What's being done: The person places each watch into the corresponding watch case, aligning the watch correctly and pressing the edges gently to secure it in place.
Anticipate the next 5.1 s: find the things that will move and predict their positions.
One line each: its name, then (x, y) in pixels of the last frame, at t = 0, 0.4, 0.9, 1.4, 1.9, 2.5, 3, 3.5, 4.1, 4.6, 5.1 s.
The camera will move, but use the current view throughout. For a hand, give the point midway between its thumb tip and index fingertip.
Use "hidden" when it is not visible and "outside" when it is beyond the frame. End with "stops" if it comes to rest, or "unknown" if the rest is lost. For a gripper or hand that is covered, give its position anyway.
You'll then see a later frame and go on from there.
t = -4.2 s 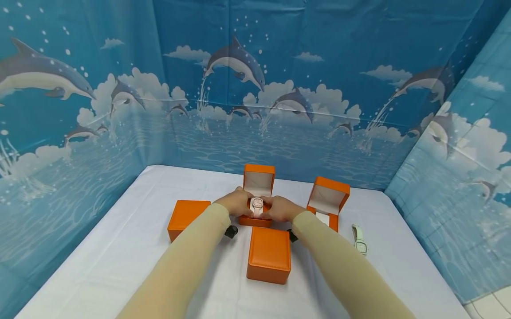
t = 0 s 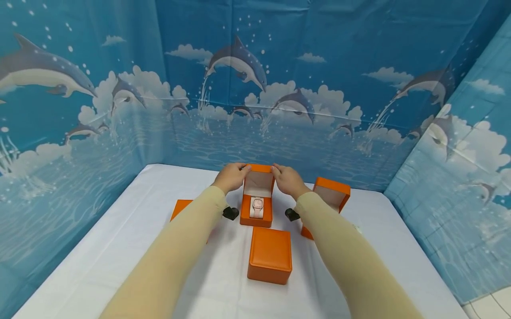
left hand: (258, 166) (258, 167) (257, 168) (257, 168) (257, 170) (257, 177) (258, 181) (257, 185) (257, 189) (256, 192) (256, 194)
right hand: (279, 166) (279, 167) (279, 169) (280, 170) (280, 171) (279, 178) (278, 182) (278, 187) (278, 192) (278, 195) (278, 198)

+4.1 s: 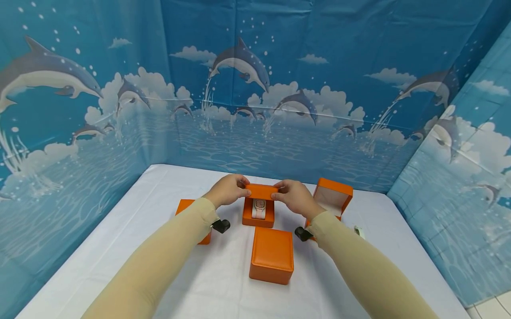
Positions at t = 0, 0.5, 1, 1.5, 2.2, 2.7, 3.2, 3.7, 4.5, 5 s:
pale green watch: (359, 232) (359, 232) (359, 232) (359, 232) (359, 232) (359, 232) (359, 232) (359, 232) (359, 232) (373, 243)
left hand: (259, 189) (259, 192) (258, 194) (258, 197) (257, 205) (256, 208) (264, 199) (299, 196) (329, 210) (332, 213)
right hand: (280, 192) (280, 195) (280, 198) (280, 200) (279, 210) (280, 212) (305, 202) (356, 223) (373, 250) (371, 250)

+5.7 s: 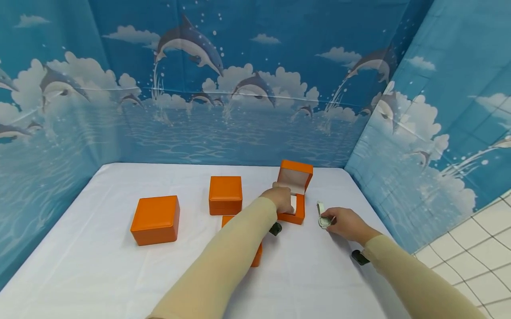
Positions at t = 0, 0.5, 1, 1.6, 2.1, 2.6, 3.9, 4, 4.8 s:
pale green watch: (323, 219) (323, 218) (323, 219) (324, 220) (325, 220) (324, 220) (322, 219) (322, 219) (320, 200)
white watch cushion: (293, 204) (292, 205) (292, 205) (293, 205) (293, 205) (294, 205) (295, 202) (295, 201) (292, 189)
left hand: (299, 202) (295, 205) (295, 204) (296, 204) (296, 204) (298, 205) (300, 202) (300, 202) (299, 187)
right hand: (332, 225) (332, 225) (332, 225) (333, 226) (332, 225) (332, 225) (329, 221) (329, 220) (326, 199)

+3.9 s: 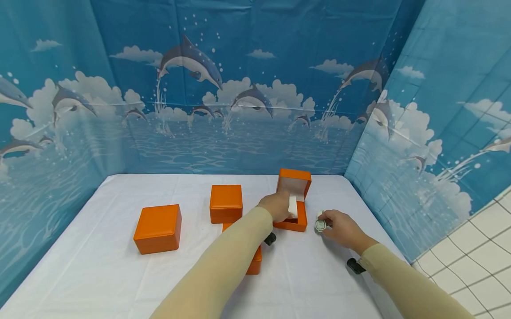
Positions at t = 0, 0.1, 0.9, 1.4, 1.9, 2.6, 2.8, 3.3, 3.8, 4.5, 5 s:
pale green watch: (320, 225) (320, 224) (317, 205) (306, 195) (303, 196) (301, 197) (301, 196) (299, 195) stops
white watch cushion: (292, 207) (292, 206) (288, 194) (290, 199) (292, 200) (291, 198) (291, 198) (291, 197) stops
left hand: (299, 208) (299, 208) (297, 193) (300, 198) (302, 198) (300, 196) stops
right hand: (329, 227) (329, 226) (324, 205) (315, 196) (312, 196) stops

